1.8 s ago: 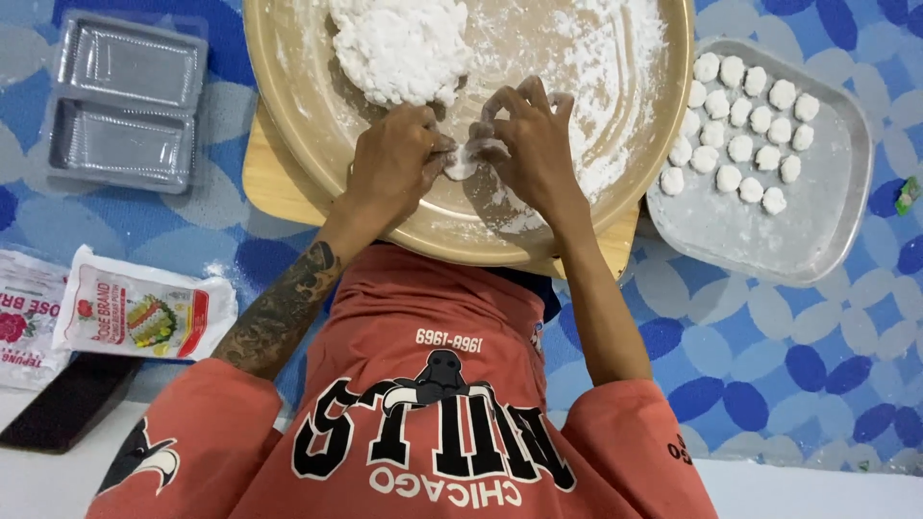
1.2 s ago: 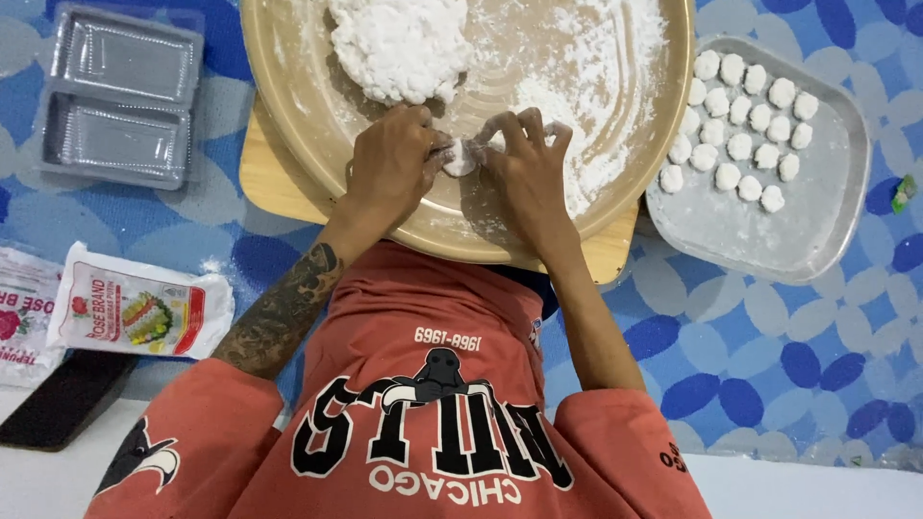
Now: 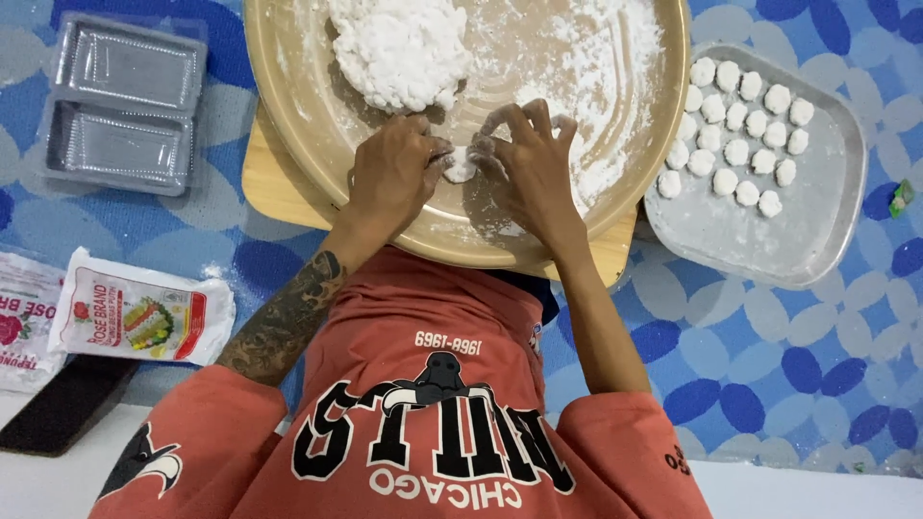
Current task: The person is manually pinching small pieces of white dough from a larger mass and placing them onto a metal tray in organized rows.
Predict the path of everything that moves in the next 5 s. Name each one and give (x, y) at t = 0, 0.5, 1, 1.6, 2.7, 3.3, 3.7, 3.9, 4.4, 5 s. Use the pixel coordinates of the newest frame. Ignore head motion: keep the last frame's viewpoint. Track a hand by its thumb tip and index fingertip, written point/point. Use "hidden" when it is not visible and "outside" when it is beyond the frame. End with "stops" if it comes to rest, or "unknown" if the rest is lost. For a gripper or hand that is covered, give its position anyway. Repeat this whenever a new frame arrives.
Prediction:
small white dough piece: (460, 164) (458, 160) (456, 156) (457, 155) (495, 134) (665, 145) (722, 194) (703, 197) (695, 197) (695, 199)
left hand: (441, 164)/(442, 158) (441, 161)/(439, 156) (453, 193)/(444, 191) (442, 197)/(431, 185) (485, 140)/(486, 112) (661, 147)/(672, 128) (701, 189)/(705, 186) (686, 165)/(693, 177) (666, 128)/(684, 111) (449, 14)/outside
right hand: (480, 156)/(486, 161) (482, 157)/(485, 162) (487, 172)/(490, 161) (493, 164)/(495, 156) (512, 135)/(514, 125) (689, 145)/(687, 138) (748, 193)/(748, 190) (722, 192)/(727, 188) (696, 202)/(716, 187) (527, 98)/(526, 67)

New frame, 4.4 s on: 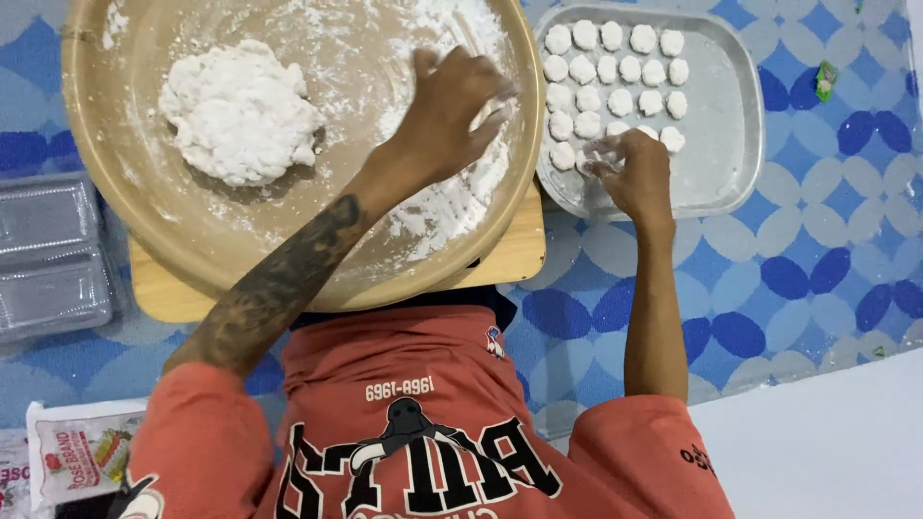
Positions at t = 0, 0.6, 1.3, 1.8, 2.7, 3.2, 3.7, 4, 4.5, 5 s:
small white dough piece: hidden hidden hidden hidden (302, 134) (326, 136) (317, 130) (331, 128) (326, 127) (322, 124)
large white dough mass: (241, 112) (259, 124) (256, 118) (258, 112) (252, 110) (256, 109) (248, 108) (248, 109) (237, 114) (233, 113)
left hand: (503, 120)/(513, 99) (239, 94)/(232, 64) (284, 159)/(269, 91) (290, 162)/(275, 109) (286, 172)/(277, 119) (298, 173)/(281, 121) (294, 173)/(278, 120) (295, 172)/(274, 115) (310, 156)/(312, 126) (324, 154)/(297, 137)
right hand: (587, 167)/(600, 148) (359, 139)/(346, 112) (284, 130)/(284, 107) (301, 143)/(291, 136) (321, 146)/(314, 124) (327, 137)/(331, 132) (321, 143)/(323, 150) (331, 137)/(333, 122) (312, 135)/(314, 128) (312, 132)/(312, 123)

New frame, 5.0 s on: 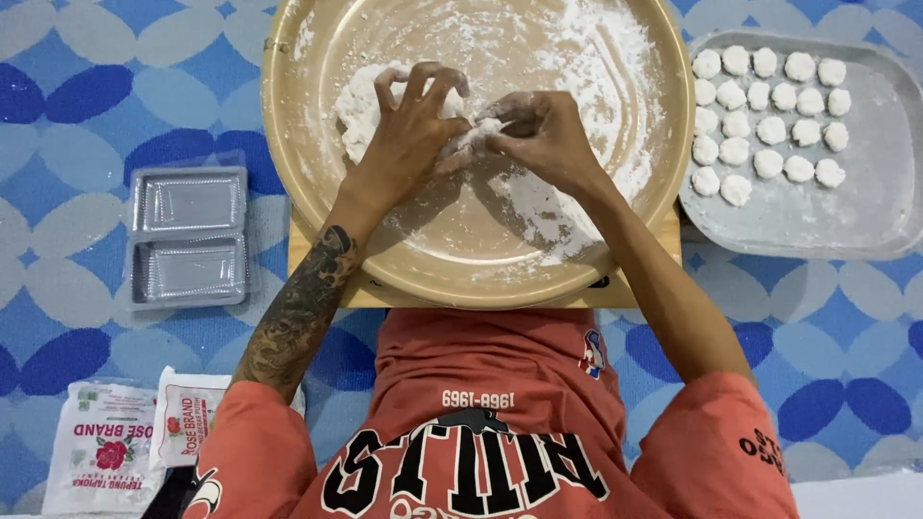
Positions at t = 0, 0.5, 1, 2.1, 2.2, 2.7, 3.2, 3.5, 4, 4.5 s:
small white dough piece: (486, 131) (499, 122) (497, 128) (531, 122) (525, 128) (507, 116) (492, 123) (483, 133) (494, 126) (578, 118)
left hand: (477, 160)/(456, 143) (470, 167)/(462, 141) (474, 141)/(483, 112) (478, 134)/(479, 101) (466, 126)/(467, 96) (478, 113)/(476, 81) (479, 150)/(477, 108) (487, 155)/(471, 110) (467, 132)/(459, 105) (417, 125)/(418, 114)
right hand: (480, 137)/(482, 128) (500, 137)/(503, 118) (491, 136)/(494, 132) (523, 134)/(519, 118) (524, 136)/(520, 119) (508, 121)/(507, 88) (490, 128)/(503, 123) (501, 135)/(518, 132) (524, 128)/(541, 99) (589, 125)/(592, 105)

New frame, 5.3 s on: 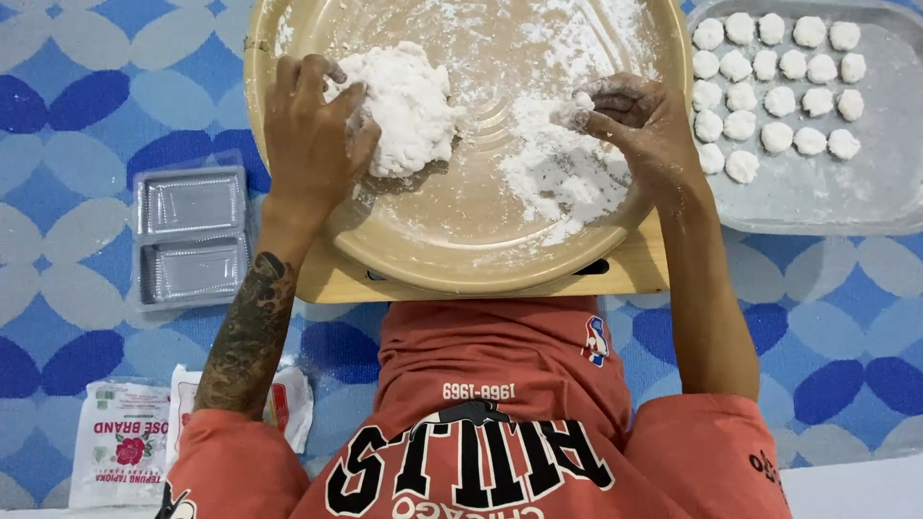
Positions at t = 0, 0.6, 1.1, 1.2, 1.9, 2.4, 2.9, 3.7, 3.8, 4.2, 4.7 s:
small white dough piece: (574, 108) (581, 112) (586, 110) (590, 110) (559, 121) (542, 125) (550, 124) (537, 116) (535, 119) (538, 115) (514, 110)
left hand: (370, 120)/(356, 95) (442, 78)/(414, 82) (408, 51)/(421, 50) (403, 48)/(414, 50) (499, 112)/(502, 80) (505, 132)/(511, 107) (509, 134)/(519, 105) (503, 135)/(516, 96) (501, 135)/(514, 97) (498, 133)/(512, 98) (495, 130)/(505, 95)
right hand: (577, 116)/(588, 96) (587, 120)/(596, 99) (593, 117)/(606, 93) (594, 115)/(602, 98) (556, 127)/(564, 105) (559, 128)/(569, 143) (555, 137)/(563, 108) (546, 122)/(555, 117) (556, 128)/(555, 113) (571, 107)/(572, 118) (528, 115)/(548, 113)

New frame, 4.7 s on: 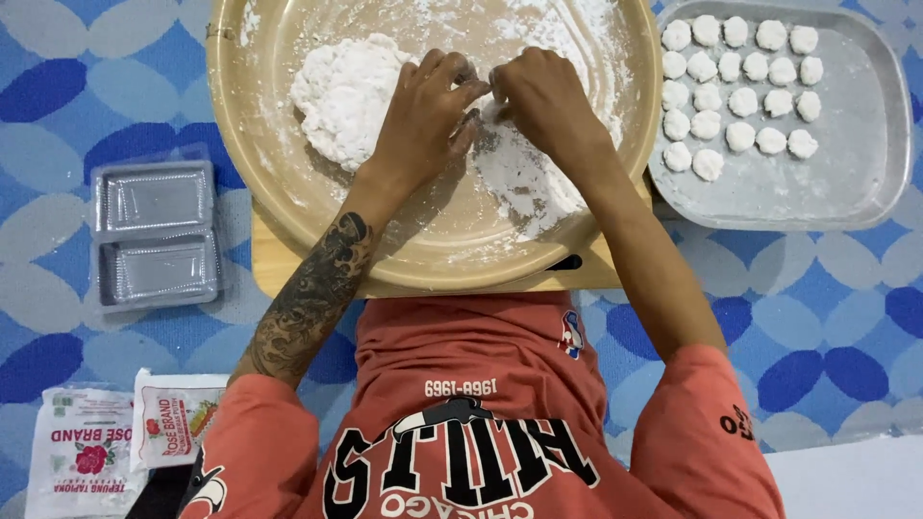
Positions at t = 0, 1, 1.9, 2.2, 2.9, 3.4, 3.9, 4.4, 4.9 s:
small white dough piece: (487, 104) (456, 140) (465, 148) (480, 142) (477, 160) (481, 170) (473, 174) (472, 161) (469, 158)
left hand: (469, 123)/(478, 88) (440, 160)/(444, 134) (459, 193)/(461, 153) (462, 198)/(463, 150) (447, 166)/(442, 130) (450, 191)/(454, 169) (460, 210)/(449, 188) (459, 209)/(461, 163) (456, 209)/(446, 180)
right hand: (502, 109)/(522, 107) (472, 138)/(482, 138) (483, 162)/(484, 149) (492, 158)/(481, 134) (478, 155)/(492, 138) (492, 195)/(501, 191) (485, 186)/(492, 178) (477, 171)/(477, 149) (480, 170)/(483, 149)

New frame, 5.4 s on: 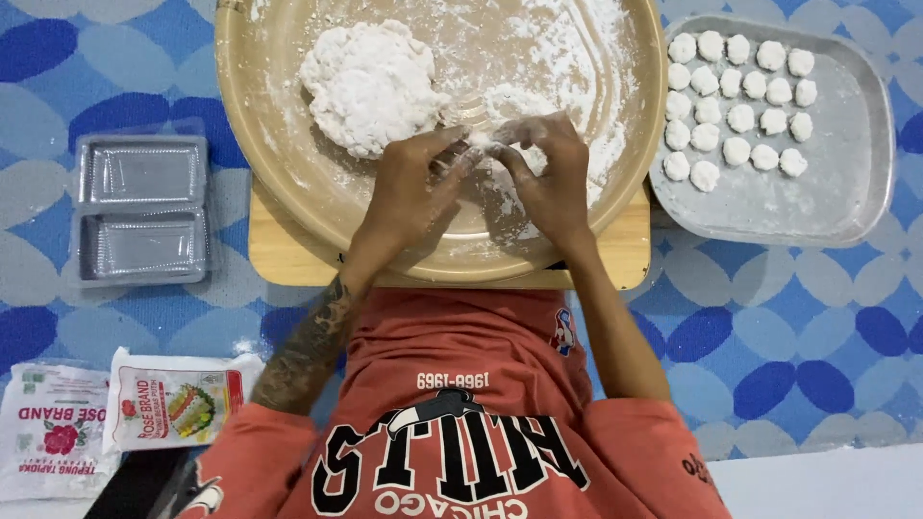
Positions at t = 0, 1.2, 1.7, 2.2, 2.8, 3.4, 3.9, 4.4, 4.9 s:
small white dough piece: (479, 141) (484, 148) (490, 152) (502, 157) (489, 151) (480, 145) stops
left hand: (467, 165)/(468, 138) (472, 160)/(467, 132) (476, 160)/(470, 137) (463, 147)/(458, 118) (466, 161)/(469, 139) (470, 150)/(468, 132) (472, 143)/(468, 125) (479, 150)/(472, 125) (476, 143)/(472, 120)
right hand: (492, 147)/(501, 146) (486, 152)/(494, 151) (487, 147)/(498, 148) (510, 155)/(510, 155) (496, 168)/(507, 152) (475, 158)/(485, 150) (477, 152)/(486, 147) (488, 135)/(492, 145) (480, 157)/(494, 146)

